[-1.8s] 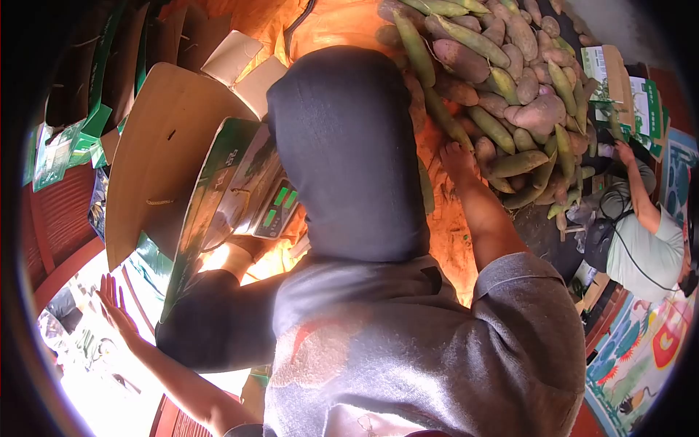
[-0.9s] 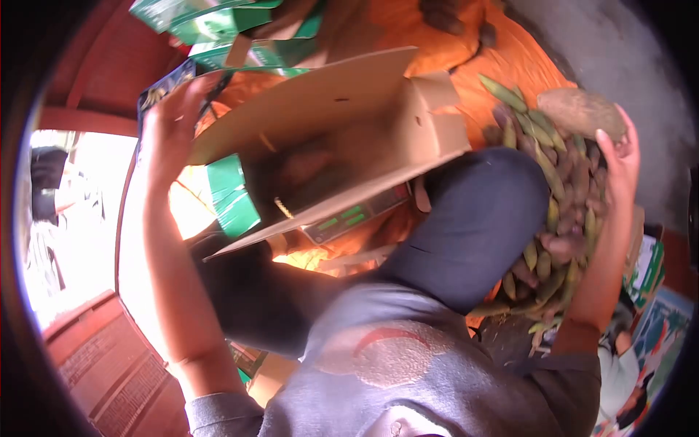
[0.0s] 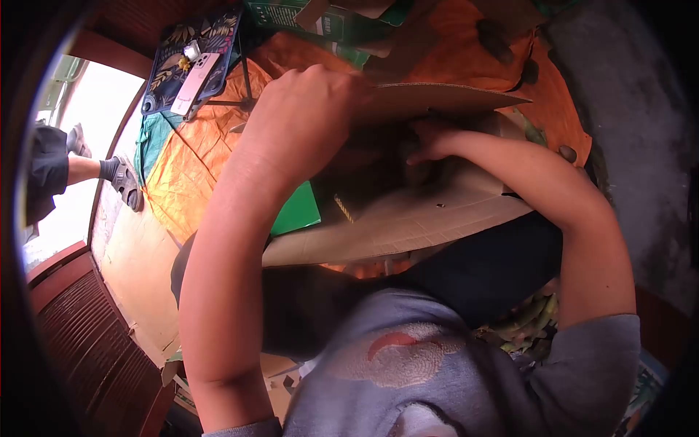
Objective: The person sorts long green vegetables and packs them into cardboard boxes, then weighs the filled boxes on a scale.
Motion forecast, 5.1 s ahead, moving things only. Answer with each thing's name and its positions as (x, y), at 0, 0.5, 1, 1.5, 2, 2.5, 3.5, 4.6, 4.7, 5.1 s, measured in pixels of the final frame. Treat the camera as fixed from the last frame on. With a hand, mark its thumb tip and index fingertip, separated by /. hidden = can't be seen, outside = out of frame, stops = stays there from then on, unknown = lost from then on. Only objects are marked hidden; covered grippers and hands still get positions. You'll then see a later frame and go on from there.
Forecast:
green cardboard gift box: (377, 180) (395, 172) (406, 159) (406, 159) (406, 159) (406, 159) (406, 159) (382, 174) stops
slender brown sweet potato: hidden hidden hidden hidden hidden (471, 278) (612, 195) (447, 165) (446, 163) (430, 155)
left hand: (361, 97)/(343, 96) (364, 95)/(357, 85) (355, 74)/(358, 60) (249, 30)/(249, 22) (168, 60)/(184, 54) unknown
right hand: (411, 163)/(412, 129) (443, 155)/(439, 139) (585, 216)/(586, 204) (502, 284)/(506, 280) (481, 285)/(499, 283) (475, 279)/(482, 285) (607, 205)/(614, 199) (462, 173)/(450, 152) (462, 175)/(443, 153) (432, 146)/(399, 156)

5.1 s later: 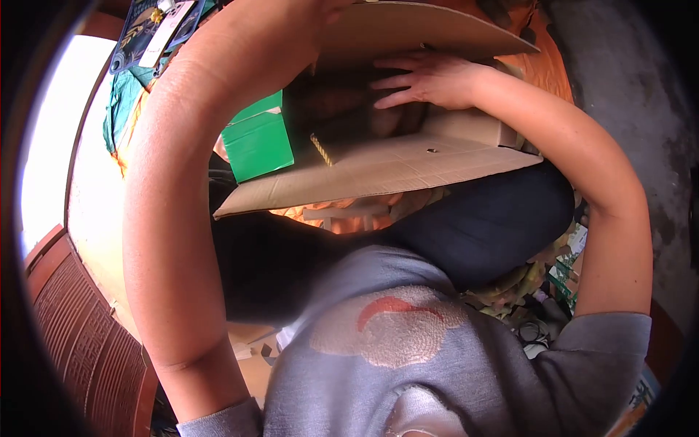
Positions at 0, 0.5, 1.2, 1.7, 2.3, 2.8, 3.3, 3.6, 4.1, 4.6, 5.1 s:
green cardboard gift box: (366, 115) (375, 115) (372, 93) (372, 93) (372, 93) (372, 93) (372, 93) (367, 100) (362, 106) (381, 95) (381, 95)
long green radish: (532, 231) (532, 231) (532, 231) (532, 231) (512, 224) (573, 215) (623, 156) (574, 112) (455, 118) (378, 131) (378, 131)
left hand: (335, 16)/(331, 10) (349, 1)/outside outside unknown
right hand: (423, 88)/(385, 97) (609, 85)/(600, 73) (436, 235)/(441, 234) (473, 229)/(483, 231) (481, 220)/(481, 227) (572, 211)/(577, 213) (652, 194)/(654, 182) (651, 156)/(647, 125) (382, 114)/(398, 91) (591, 184)/(572, 189) (457, 239)/(454, 238)

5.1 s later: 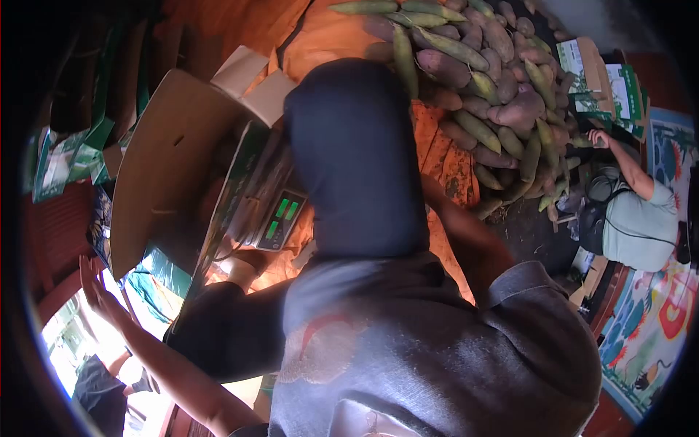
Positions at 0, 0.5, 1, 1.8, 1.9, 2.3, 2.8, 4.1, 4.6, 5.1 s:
green cardboard gift box: (202, 175) (202, 175) (202, 175) (202, 175) (202, 175) (205, 199) (211, 194) (205, 191) stops
curved green radish with root: hidden (418, 190) hidden hidden hidden (287, 2) (192, 207) (195, 201) stops
short green radish: hidden (400, 161) hidden hidden hidden hidden hidden hidden hidden (409, 172)
left hand: (86, 276)/(81, 258) (103, 301)/(97, 290) (107, 301)/(100, 290) (93, 246)/(85, 225) (89, 241)/(83, 223) (108, 245)/(100, 231) (117, 239)/(112, 224) (86, 258)/(81, 240) (82, 276)/(90, 255) (82, 290)/(90, 264)
right hand: (413, 184)/(414, 184) (408, 156)/(416, 145) (386, 160)/(398, 146) (441, 139)/(449, 122) (467, 131)/(476, 113) (365, 3)/outside (202, 201)/(187, 182) (420, 163)/(418, 155) (397, 202)/(396, 188) (411, 190)/(424, 174)

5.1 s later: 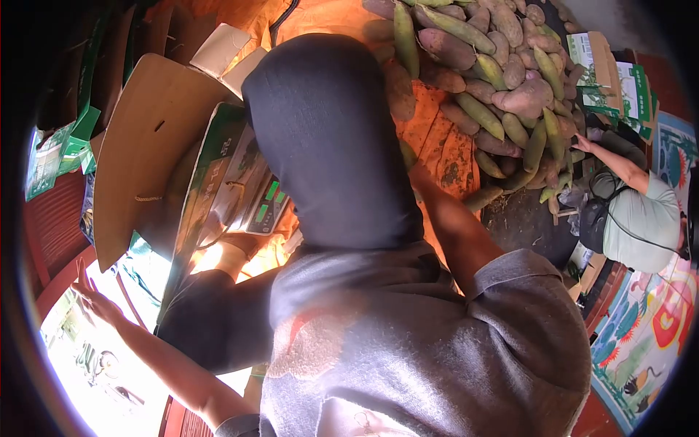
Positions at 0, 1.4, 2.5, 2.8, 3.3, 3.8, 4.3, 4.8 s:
green cardboard gift box: (180, 169) (187, 183) (188, 178) (188, 178) (188, 178) (188, 178) (188, 178) (178, 176)
short green radish: (406, 155) (182, 96) (214, 159) stops
left hand: (72, 287)/(79, 258) (97, 222)/(95, 212) (84, 244)/(76, 234) (84, 245)/(77, 234) outside outside (79, 251)/(62, 238) (105, 228)/(104, 225)
right hand: (408, 174)/(423, 158) (131, 169)/(105, 146) unknown

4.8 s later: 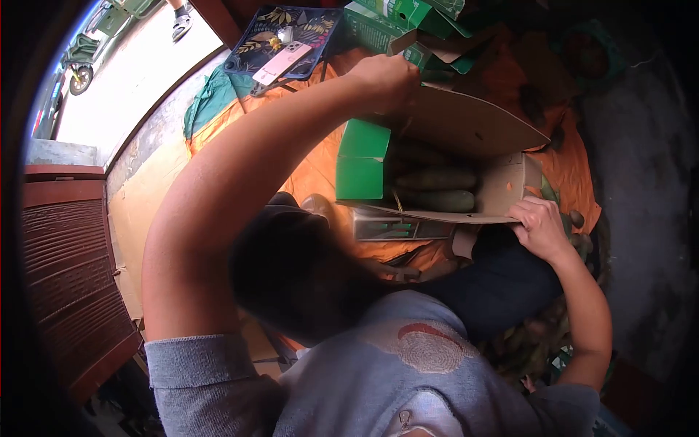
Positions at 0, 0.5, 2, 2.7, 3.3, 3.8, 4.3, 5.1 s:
green cardboard gift box: (437, 164) (390, 126) (193, 242) (178, 243) stops
green cardboard gift box: hidden outside outside outside outside outside outside (491, 111)
left hand: (410, 102)/(402, 93) (324, 67)/(316, 56) (138, 245)/(137, 233) unknown
right hand: (517, 224)/(517, 218) (507, 168)/(503, 166) (196, 194)/(193, 194) (536, 139)/(533, 129) (537, 73)/(540, 55) unknown

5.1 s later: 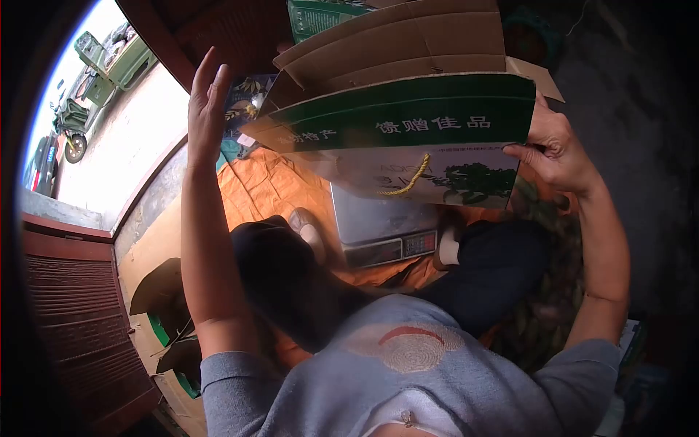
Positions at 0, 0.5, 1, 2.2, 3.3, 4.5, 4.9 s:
green cardboard gift box: (399, 120) (389, 166) (395, 184) (403, 187) (403, 187) (403, 187) (398, 198)
large brown sweet potato: hidden hidden hidden hidden (497, 252) (498, 144) (368, 198)
left hand: (226, 68)/(217, 51) (313, 124)/(314, 124) (335, 142)/(331, 142) (330, 96)/(336, 100) (260, 113)/(261, 115) (369, 135)/(370, 118) (351, 143)/(353, 142)
right hand: (509, 152)/(502, 139) (481, 189)/(475, 182) (482, 196)/(475, 192) (540, 259)/(539, 269) (485, 258)/(506, 265) (512, 173)/(507, 125) (388, 208)/(376, 187)

